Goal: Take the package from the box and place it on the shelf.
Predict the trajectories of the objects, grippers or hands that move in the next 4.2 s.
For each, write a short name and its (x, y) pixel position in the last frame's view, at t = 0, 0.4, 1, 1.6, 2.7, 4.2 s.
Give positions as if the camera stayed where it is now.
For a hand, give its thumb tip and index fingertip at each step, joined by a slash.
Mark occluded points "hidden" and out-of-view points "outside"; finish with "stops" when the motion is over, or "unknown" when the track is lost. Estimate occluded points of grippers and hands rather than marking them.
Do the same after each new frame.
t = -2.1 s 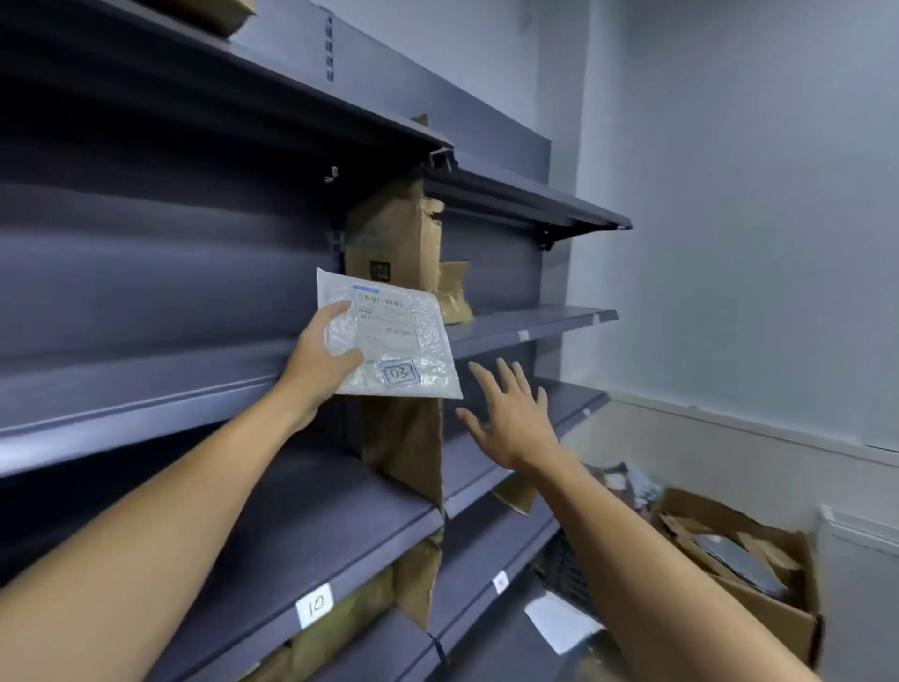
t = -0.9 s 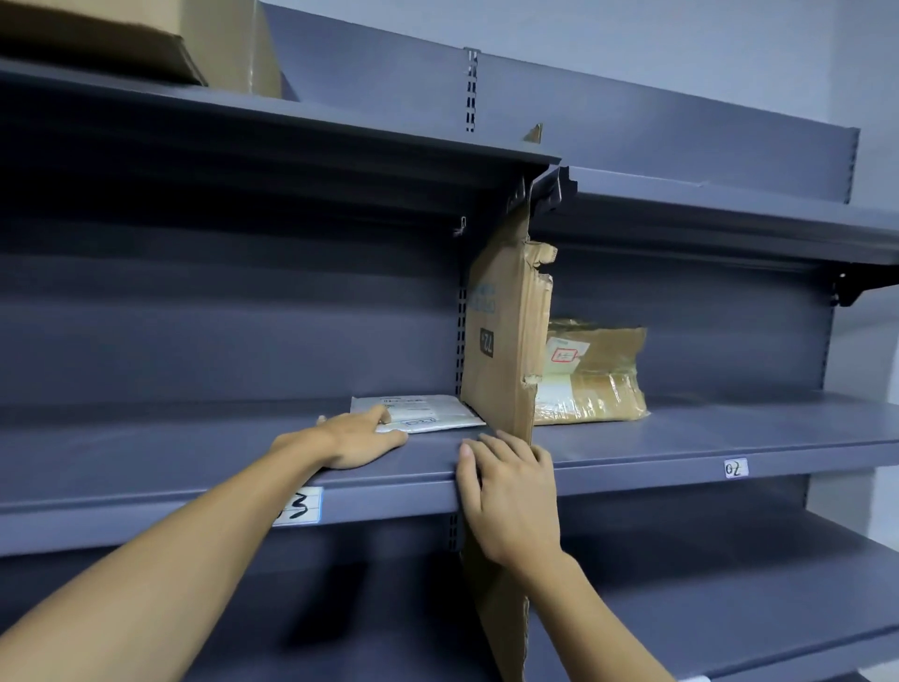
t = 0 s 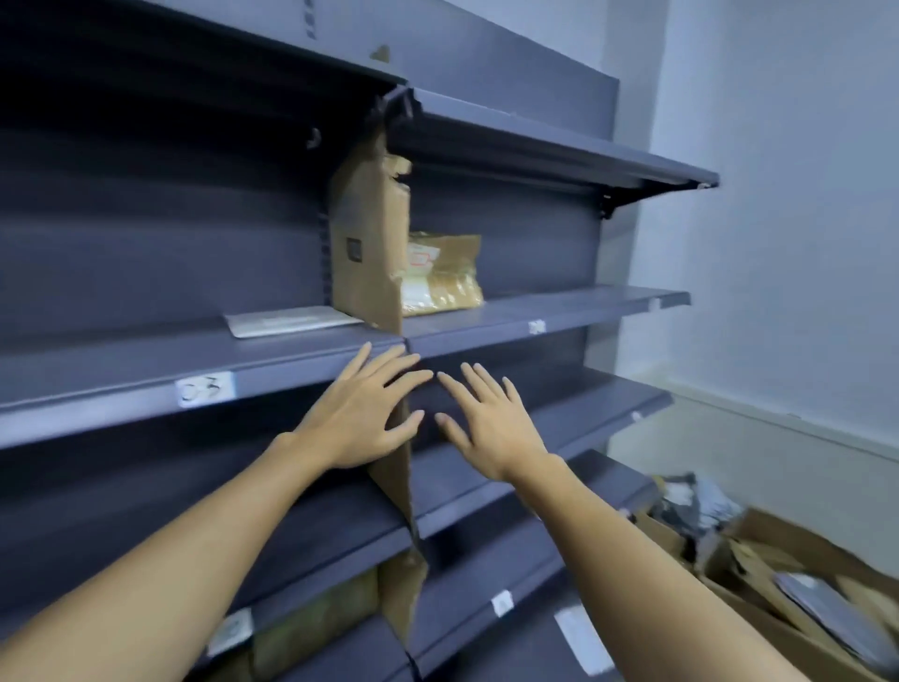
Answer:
crumpled gray plastic mailer bag: (836, 620) (836, 620) (836, 620) (836, 620) (836, 620) (808, 583)
left hand: (420, 411)/(428, 371) (629, 518)/(628, 455) (885, 583)/(860, 515) (863, 576)/(844, 537) (832, 578)/(827, 557) (794, 572)/(768, 558)
right hand: (439, 411)/(444, 369) (672, 517)/(680, 466) outside outside (898, 602)/outside (857, 619)/(876, 620)

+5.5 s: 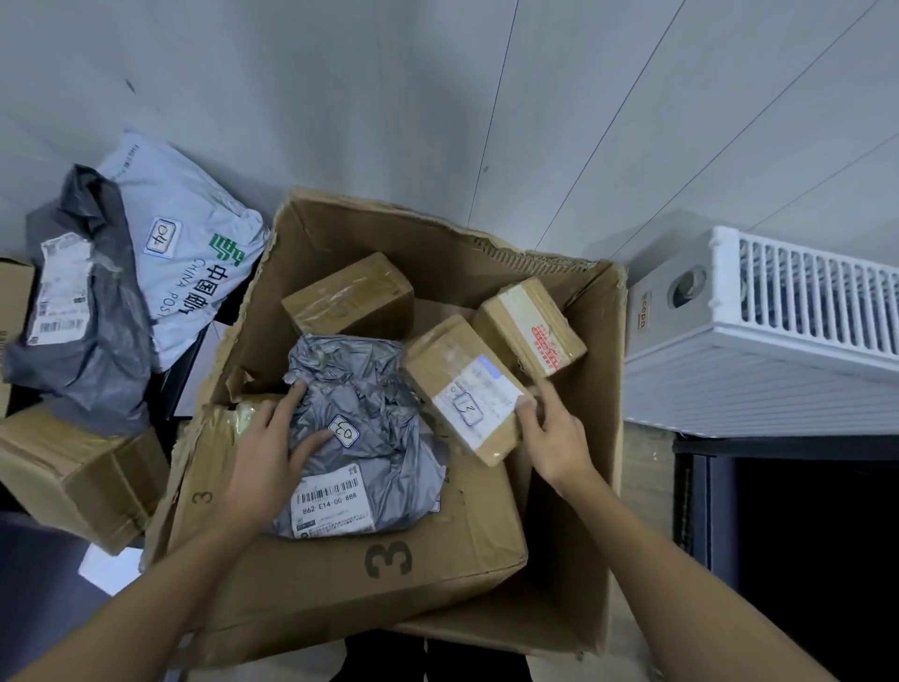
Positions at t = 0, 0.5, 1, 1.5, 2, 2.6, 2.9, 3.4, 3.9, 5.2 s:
crumpled gray plastic mailer bag: (361, 436) (363, 436) (368, 431) (347, 465) (383, 486) (365, 449) (385, 461) (399, 482) (375, 446) (126, 325)
small cardboard box with white label: (468, 389) (468, 384) (472, 380) (483, 376) (481, 382) (493, 391) (481, 391) (483, 396) (471, 393) (446, 152)
large flat cardboard box marked 3: (348, 537) (348, 537) (348, 537) (348, 537) (365, 529) (380, 503) (366, 479) (408, 498) stops
left hand: (326, 431)/(301, 380) (352, 482)/(318, 382) (356, 472)/(326, 371) (307, 487)/(328, 376) (330, 474)/(280, 417) (321, 432)/(307, 337) (355, 462)/(290, 375) (335, 485)/(346, 454) (351, 490)/(319, 394) (73, 392)/outside
right hand: (522, 393)/(523, 369) (463, 450)/(520, 369) (464, 448)/(524, 369) (500, 445)/(540, 368) (489, 447)/(537, 372) (503, 457)/(546, 377) (490, 458)/(537, 377) (490, 468)/(537, 384) (480, 466)/(528, 379) (512, 346)/(598, 89)

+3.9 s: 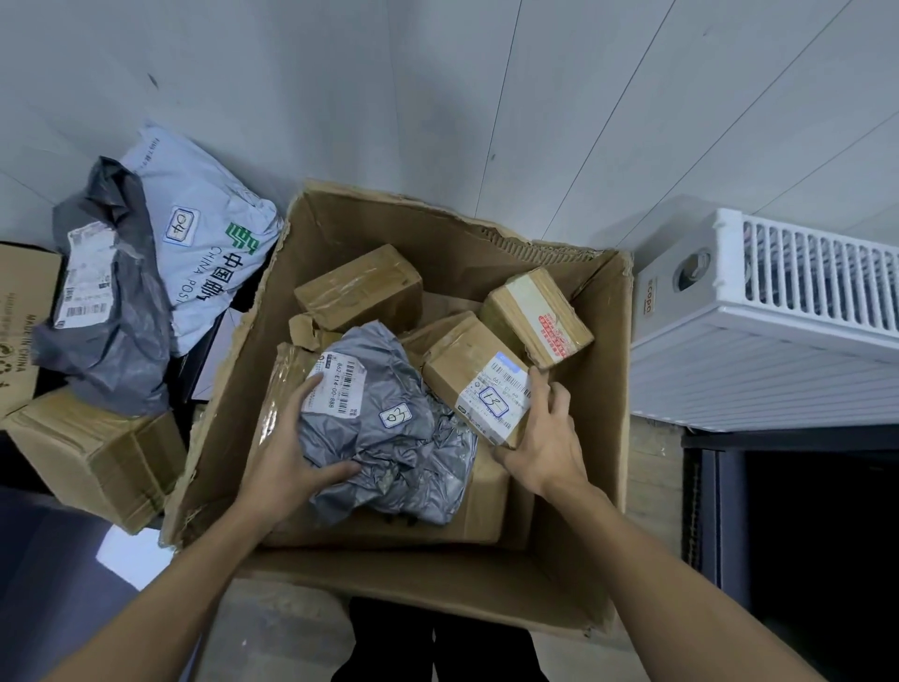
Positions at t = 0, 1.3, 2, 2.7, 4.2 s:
crumpled gray plastic mailer bag: (385, 426) (202, 271) outside hidden hidden
small cardboard box with white label: (479, 378) (458, 106) hidden hidden hidden
left hand: (362, 469)/(330, 377) (115, 338)/outside unknown
right hand: (487, 450)/(535, 365) (518, 267)/(598, 52) unknown

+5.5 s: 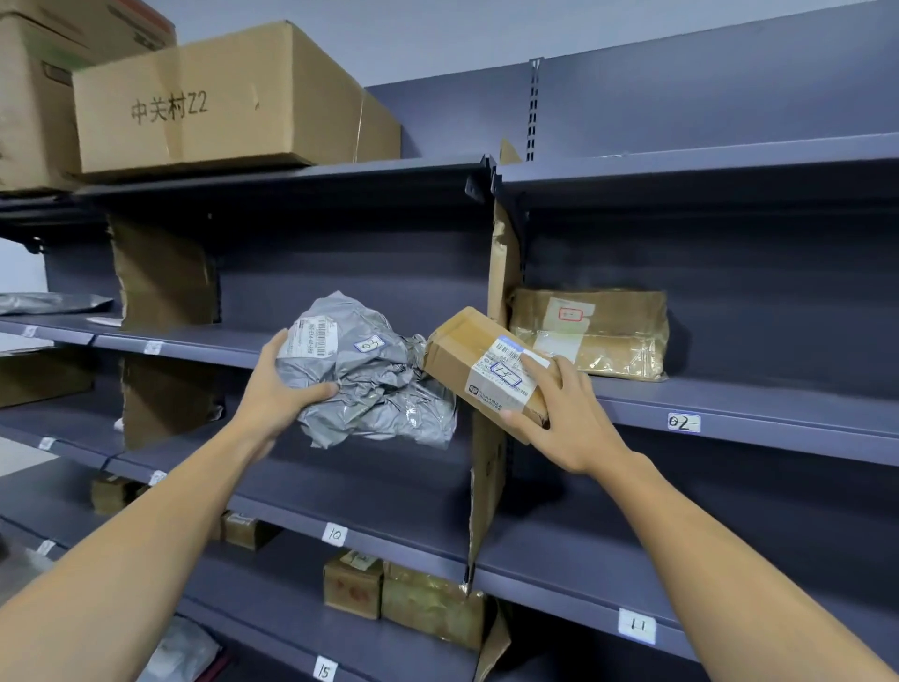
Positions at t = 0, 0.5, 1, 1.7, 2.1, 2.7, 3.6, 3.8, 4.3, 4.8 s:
crumpled gray plastic mailer bag: (365, 374) (361, 337) (375, 342) (392, 339) (397, 337) (408, 339) stops
small cardboard box with white label: (487, 368) (441, 346) (420, 341) (419, 345) (415, 348) (390, 358) (283, 486) (231, 494) (91, 473) (58, 481)
left hand: (340, 392)/(293, 333) (332, 340)/(306, 315) (364, 345)/(340, 331) (385, 357)/(385, 336) (388, 351)/(392, 337) (346, 392)/(350, 364) (216, 534)/(236, 480) (162, 542)/(184, 488) (30, 518)/(59, 470) (1, 515)/(31, 473)
right hand: (503, 410)/(526, 355) (445, 383)/(482, 334) (422, 370)/(454, 326) (416, 362)/(452, 340) (412, 356)/(454, 340) (390, 385)/(431, 355) (286, 539)/(331, 477) (233, 541)/(281, 476) (89, 512)/(141, 454) (51, 516)/(105, 465)

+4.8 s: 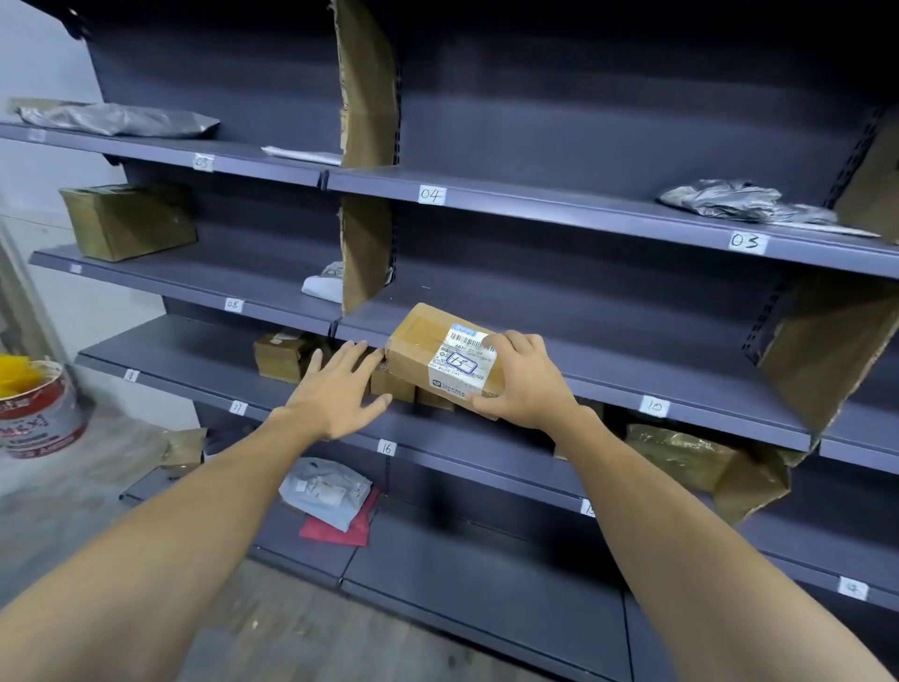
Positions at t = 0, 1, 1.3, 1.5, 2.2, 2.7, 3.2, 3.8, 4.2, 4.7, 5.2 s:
small cardboard box with white label: (445, 356) (706, 416) (772, 443) (810, 460) outside outside outside outside outside outside outside
left hand: (389, 390)/(378, 345) (631, 428)/(629, 382) (688, 449)/(686, 400) (722, 467)/(718, 414) (862, 557)/(848, 486) outside outside outside outside outside outside
right hand: (468, 394)/(486, 339) (726, 466)/(768, 417) (795, 498)/(847, 449) (829, 522)/(890, 472) outside outside outside outside outside outside outside

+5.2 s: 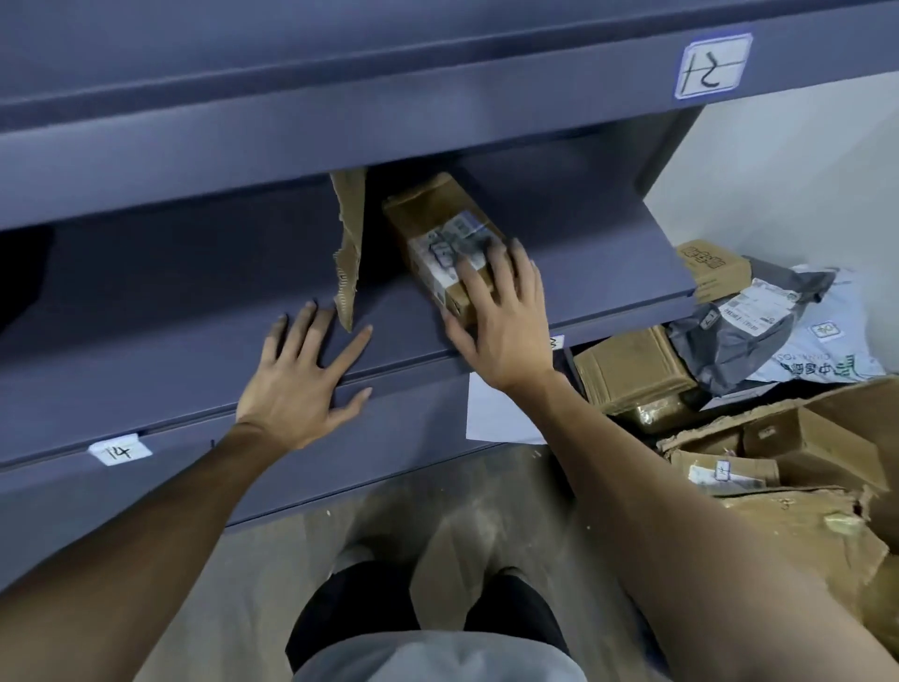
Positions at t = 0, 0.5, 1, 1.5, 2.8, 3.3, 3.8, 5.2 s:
small cardboard box with white label: (445, 242) (416, 187) (437, 214) (437, 214) hidden hidden hidden hidden
large flat cardboard box marked 3: (801, 541) (801, 541) (801, 541) (801, 541) (801, 541) (779, 586) (833, 575) outside
left hand: (364, 383)/(357, 324) (366, 379)/(362, 321) (367, 376)/(360, 322) (482, 478)/(499, 428) (789, 551)/(823, 521) (760, 562)/(803, 519) (822, 557)/(845, 491) outside
right hand: (450, 306)/(467, 264) (413, 245)/(438, 211) (451, 296)/(478, 243) (609, 433)/(644, 391) outside (774, 672)/(768, 681) (852, 681)/outside outside

